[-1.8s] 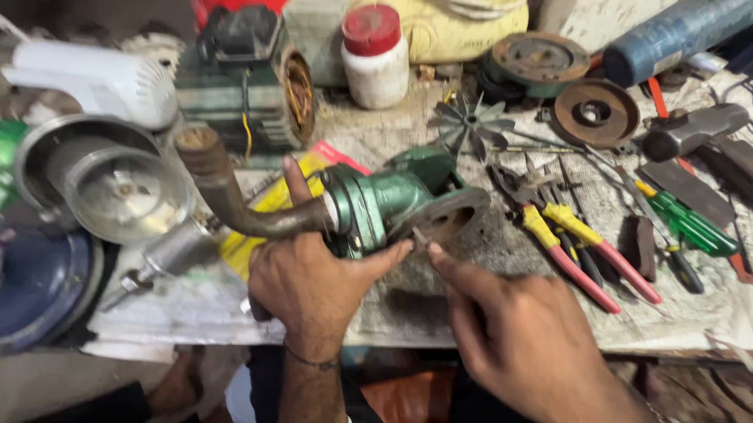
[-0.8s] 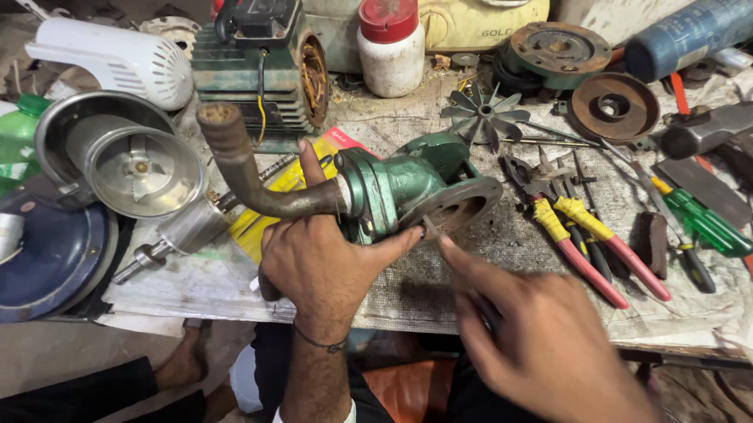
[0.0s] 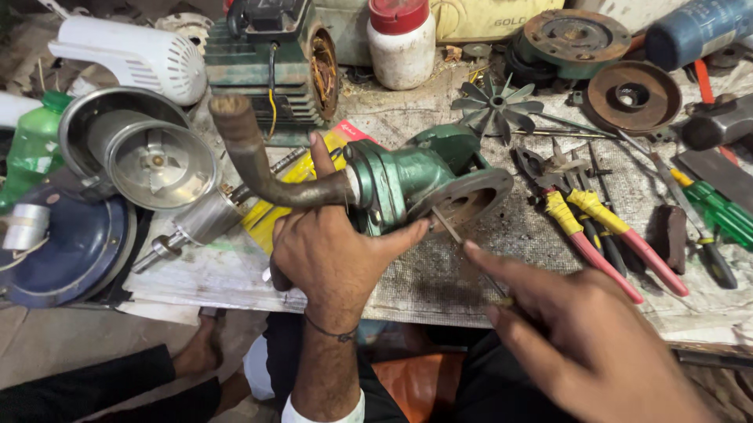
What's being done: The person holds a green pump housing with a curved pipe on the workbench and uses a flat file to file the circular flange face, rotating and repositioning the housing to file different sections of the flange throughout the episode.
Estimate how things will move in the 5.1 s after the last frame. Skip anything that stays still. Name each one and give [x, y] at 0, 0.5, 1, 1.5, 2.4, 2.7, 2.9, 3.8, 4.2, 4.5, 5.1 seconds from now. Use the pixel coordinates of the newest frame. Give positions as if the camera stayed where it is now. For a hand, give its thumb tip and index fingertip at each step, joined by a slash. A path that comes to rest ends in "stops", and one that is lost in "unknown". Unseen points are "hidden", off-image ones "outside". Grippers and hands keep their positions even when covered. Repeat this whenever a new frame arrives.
flat metal file with dark handle: [459, 239] [480, 252] [494, 257] [481, 245] [464, 254] [448, 236] [460, 236] [457, 237] [457, 241] [458, 242] [447, 227]
right hand: [482, 308]/[462, 243] [493, 281]/[467, 231] [528, 292]/[489, 243] [507, 290]/[480, 236] [479, 298]/[461, 243] [476, 301]/[461, 248] [489, 300]/[474, 251] [473, 288]/[456, 233] [490, 307]/[476, 253] [472, 287]/[461, 243] [478, 292]/[465, 243]

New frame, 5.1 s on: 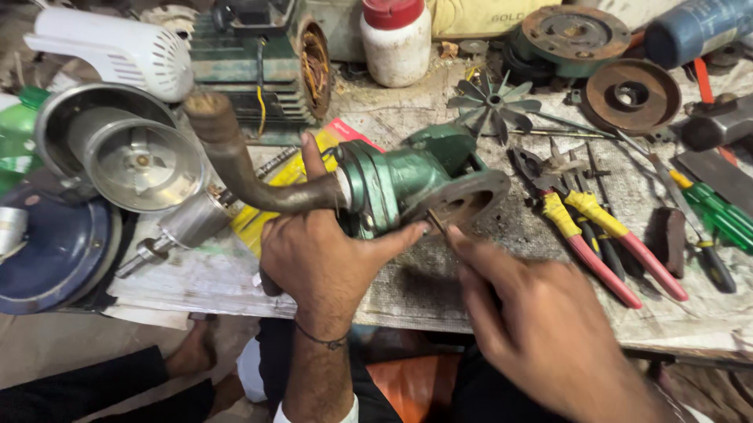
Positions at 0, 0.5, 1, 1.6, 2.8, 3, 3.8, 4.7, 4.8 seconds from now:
flat metal file with dark handle: [442, 229] [456, 234] [463, 247] [456, 244] [458, 243] [461, 236] [449, 235] [499, 321] [497, 322]
right hand: [475, 296]/[462, 246] [496, 297]/[483, 255] [487, 315]/[468, 243] [494, 322]/[476, 262] [485, 301]/[467, 251] [493, 303]/[480, 246] [470, 298]/[455, 236] [512, 346]/[522, 321] [511, 347]/[520, 322]

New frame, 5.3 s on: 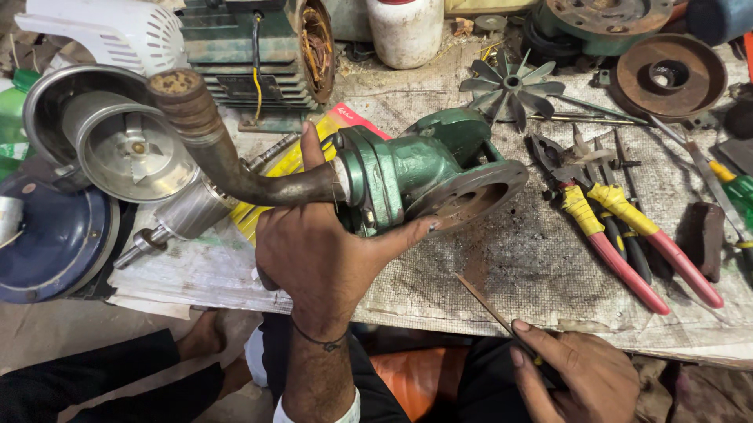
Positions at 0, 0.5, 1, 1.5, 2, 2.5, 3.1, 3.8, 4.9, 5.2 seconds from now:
flat metal file with dark handle: [505, 325] [513, 321] [495, 304] [448, 261] [440, 258] [433, 245] [434, 252] [434, 255] [433, 254] [426, 241]
left hand: [433, 231]/[305, 128] [435, 230]/[307, 127] [415, 270]/[319, 143] [398, 242]/[326, 138] [395, 239]/[328, 143] [395, 239]/[327, 145] [404, 240]/[329, 144] [409, 243]/[326, 142] stops
right hand: [518, 348]/[526, 323] [522, 345]/[532, 324] [524, 341]/[522, 316] [477, 324]/[455, 274] [468, 320]/[443, 263] [474, 319]/[444, 253] [452, 304]/[434, 256] [450, 300]/[436, 258] [454, 303]/[438, 257] [458, 309]/[441, 264]

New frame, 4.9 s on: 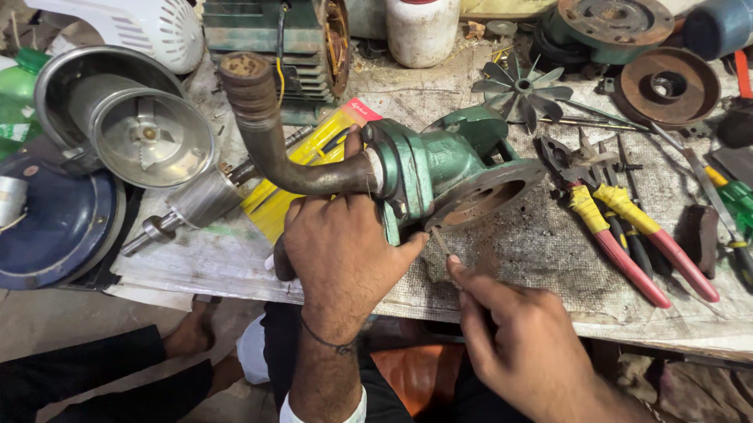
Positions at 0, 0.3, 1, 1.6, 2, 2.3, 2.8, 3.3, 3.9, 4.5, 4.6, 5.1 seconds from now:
flat metal file with dark handle: [445, 249] [438, 236] [439, 236] [438, 237] [442, 244] [439, 237] [440, 238] [440, 234] [441, 247] [439, 236] [442, 246] [439, 243]
left hand: [423, 235]/[351, 127] [424, 238]/[348, 133] [423, 238]/[346, 129] [422, 237]/[346, 130] [422, 236]/[348, 131] [422, 238]/[346, 134] [421, 239]/[350, 149] [421, 240]/[353, 154] [421, 238]/[351, 149] [421, 239]/[349, 144] [420, 238]/[360, 178] [421, 236]/[361, 170]
right hand: [465, 296]/[450, 252] [469, 302]/[453, 259] [458, 291]/[443, 248] [460, 289]/[447, 252] [460, 288]/[448, 249] [462, 293]/[450, 254] [463, 292]/[451, 254] [464, 293]/[451, 250] [460, 294]/[448, 253] [454, 290]/[444, 247] stops

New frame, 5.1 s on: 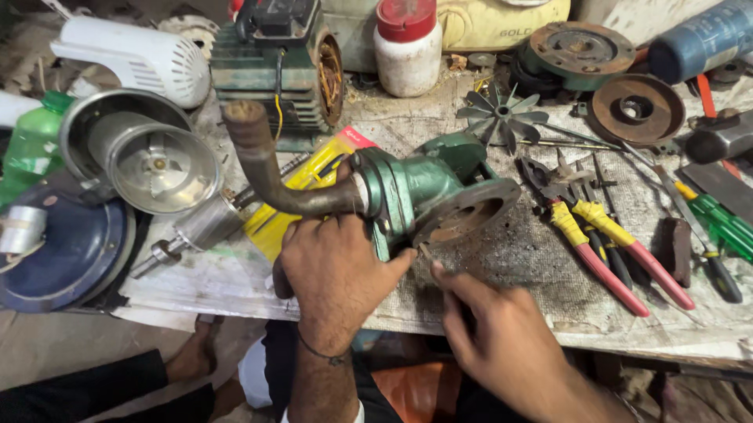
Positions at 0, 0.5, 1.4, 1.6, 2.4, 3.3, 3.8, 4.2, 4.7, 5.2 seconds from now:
green pump housing with curved pipe: [413, 188] [414, 187] [413, 189] [412, 187] [413, 186] [415, 185] [413, 183] [410, 182] [410, 179] [382, 143]
flat metal file with dark handle: [429, 258] [428, 255] [431, 265] [430, 259] [428, 254] [432, 262] [460, 269] [492, 281] [493, 289] [491, 255]
left hand: [411, 252]/[353, 192] [412, 251]/[345, 173] [412, 254]/[339, 165] [413, 253]/[339, 166] [412, 250]/[344, 165] [410, 253]/[341, 167] [413, 250]/[348, 169] [409, 255]/[372, 220] [404, 252]/[372, 226] [395, 229]/[365, 193]
right hand: [443, 303]/[434, 264] [443, 306]/[437, 268] [448, 305]/[437, 272] [450, 307]/[437, 271] [446, 299]/[435, 270] [447, 300]/[433, 266] [501, 328]/[480, 287] [527, 329]/[515, 286] [516, 324]/[501, 283] [523, 296]/[513, 266]

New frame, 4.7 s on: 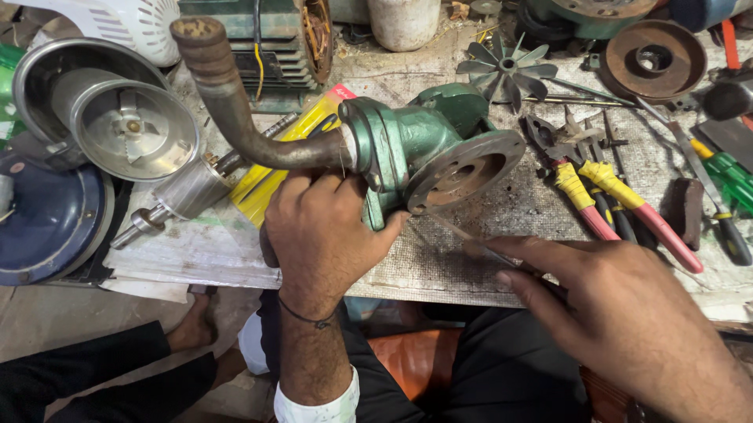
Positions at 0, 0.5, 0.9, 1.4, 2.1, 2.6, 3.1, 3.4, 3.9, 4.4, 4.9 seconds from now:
green pump housing with curved pipe: [406, 139] [375, 98] [378, 99] [380, 100] [383, 103] [381, 104] [383, 105] [386, 105] [393, 107] [399, 109] [400, 110]
flat metal file with dark handle: [492, 254] [491, 218] [491, 222] [486, 220] [483, 233] [479, 223] [469, 228] [454, 227] [440, 227] [429, 213] [437, 215]
left hand: [399, 218]/[365, 189] [390, 193]/[357, 154] [387, 194]/[359, 155] [388, 194]/[360, 155] [387, 196]/[362, 155] [386, 197]/[362, 157] [387, 198]/[363, 157] [389, 197]/[363, 158] [392, 195]/[368, 159] [395, 201]/[369, 160] [396, 201]/[370, 162]
right hand: [515, 289]/[501, 248] [524, 260]/[514, 230] [524, 256]/[515, 229] [521, 263]/[510, 225] [503, 260]/[501, 232] [503, 260]/[503, 232] [494, 264]/[495, 238] [481, 285]/[468, 243] [427, 314]/[448, 274] [432, 303]/[441, 260] [446, 281]/[464, 265]

